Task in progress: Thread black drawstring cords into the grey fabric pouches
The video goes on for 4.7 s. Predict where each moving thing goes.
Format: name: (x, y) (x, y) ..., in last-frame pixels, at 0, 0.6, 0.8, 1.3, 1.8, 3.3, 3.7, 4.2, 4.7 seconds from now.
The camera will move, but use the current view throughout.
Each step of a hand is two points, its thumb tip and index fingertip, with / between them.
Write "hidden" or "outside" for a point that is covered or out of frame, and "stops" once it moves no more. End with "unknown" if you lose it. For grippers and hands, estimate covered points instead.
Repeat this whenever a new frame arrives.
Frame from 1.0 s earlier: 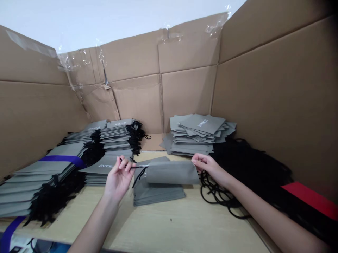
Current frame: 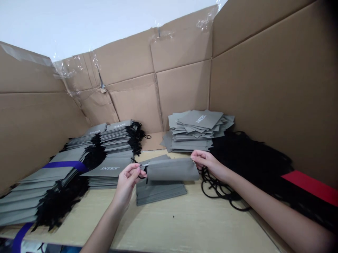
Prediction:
grey fabric pouch: (172, 170) (171, 172) (170, 172) (169, 172) (175, 176) (163, 173) (164, 172) (166, 171) (168, 172)
black drawstring cord: (144, 173) (143, 173) (142, 173) (142, 171) hidden (136, 190) (137, 191) (139, 191) (137, 186)
thin metal threading needle: (167, 160) (166, 163) (166, 163) (165, 164) (182, 164) (187, 157) (186, 159) (188, 155) (193, 152)
left hand: (140, 168)/(140, 166) (140, 170)/(139, 169) (140, 169)/(138, 168) (143, 170)/(143, 169) (163, 191)/(168, 196) (146, 166)/(142, 175) (148, 167)/(141, 174) (149, 168)/(139, 181) (150, 169)/(139, 183)
right hand: (192, 157)/(194, 161) (191, 158)/(193, 162) (190, 159)/(193, 163) (189, 159)/(191, 163) (188, 163)/(190, 166) (202, 149)/(196, 148) (191, 157)/(188, 159) (199, 150)/(197, 152) (208, 145)/(207, 146)

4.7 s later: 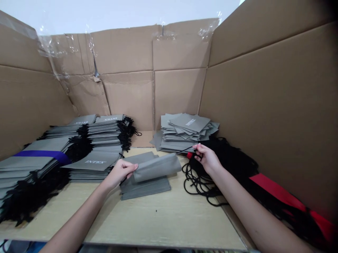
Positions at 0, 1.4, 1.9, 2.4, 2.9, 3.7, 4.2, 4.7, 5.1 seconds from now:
grey fabric pouch: (156, 168) (147, 177) (138, 178) (129, 179) (136, 179) (131, 180) (130, 177) stops
black drawstring cord: (124, 180) (171, 165) (162, 163) (153, 161) (167, 175) (158, 175) (160, 166) (162, 165) (162, 165)
thin metal threading needle: (181, 152) (188, 151) (202, 141) (140, 163) stops
left hand: (139, 164)/(127, 177) (128, 175)/(114, 183) unknown
right hand: (195, 146)/(194, 147) (213, 139)/(214, 143) (214, 139)/(212, 139) (173, 158)/(171, 149) (168, 172)/(168, 178) (164, 176)/(159, 171) (169, 166)/(162, 166) (174, 163)/(165, 162) (175, 164)/(165, 164)

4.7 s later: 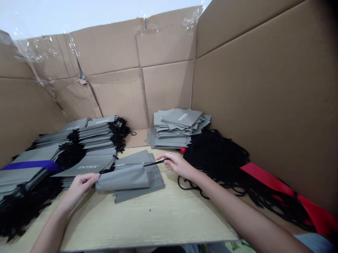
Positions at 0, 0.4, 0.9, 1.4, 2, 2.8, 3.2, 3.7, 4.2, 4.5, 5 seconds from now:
grey fabric pouch: (123, 179) (122, 178) (124, 180) (125, 189) (124, 184) (148, 186) (151, 187) (151, 192) (147, 188) stops
black drawstring cord: (154, 163) (154, 163) (154, 164) (162, 164) (163, 158) (163, 164) (158, 163) (158, 168) (155, 159) (157, 161) (157, 165)
left hand: (101, 176)/(98, 185) (101, 176)/(98, 184) (103, 176)/(100, 184) (154, 174)/(154, 162) (155, 167)/(153, 166) (159, 167)/(161, 172) (159, 170)/(159, 169) (158, 170)/(161, 171) (153, 159)/(155, 170) (155, 161)/(158, 170) (155, 164)/(156, 170)
right hand: (166, 160)/(156, 160) (167, 160)/(158, 162) (166, 157)/(159, 160) (166, 155)/(160, 156) (168, 150)/(167, 151) (163, 160)/(167, 166) (157, 170)/(162, 178) (159, 159)/(165, 170) (153, 172)/(153, 165) (154, 170)/(155, 164) (156, 169)/(160, 170)

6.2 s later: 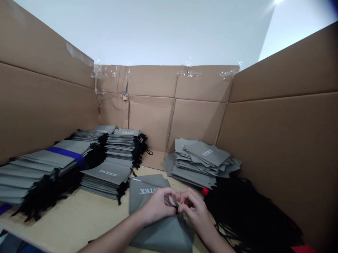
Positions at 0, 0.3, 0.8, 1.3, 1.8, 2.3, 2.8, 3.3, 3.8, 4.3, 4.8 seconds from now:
grey fabric pouch: (164, 233) (163, 228) (167, 226) (169, 226) (169, 227) (169, 226) (169, 233) stops
black drawstring cord: (176, 204) (176, 200) (174, 197) (173, 198) (176, 199) (177, 201) (180, 207) (178, 201) (179, 202) (179, 206) (179, 202)
left hand: (178, 214)/(181, 205) (175, 204)/(176, 195) (174, 198)/(172, 194) (174, 198)/(173, 192) (177, 198)/(174, 200) (175, 202)/(175, 201) (177, 207)/(180, 206) (178, 202)/(178, 201) (180, 203)/(179, 205) (180, 206)/(180, 209) (179, 203)/(178, 211)
right hand: (176, 202)/(180, 206) (178, 195)/(179, 197) (175, 199)/(177, 200) (176, 201)/(175, 203) (179, 197)/(177, 197) (180, 197)/(177, 198) (181, 201)/(184, 207) (186, 194)/(181, 199) (182, 198)/(180, 207) (181, 200)/(182, 212) (181, 194)/(182, 205)

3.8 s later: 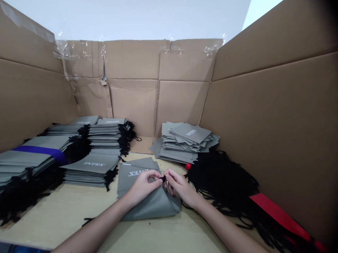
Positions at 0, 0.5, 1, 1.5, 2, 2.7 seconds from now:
right hand: (166, 175)/(165, 182) (165, 177)/(167, 186) (165, 172)/(167, 181) (165, 172)/(168, 180) (167, 168)/(168, 176) (168, 171)/(168, 181)

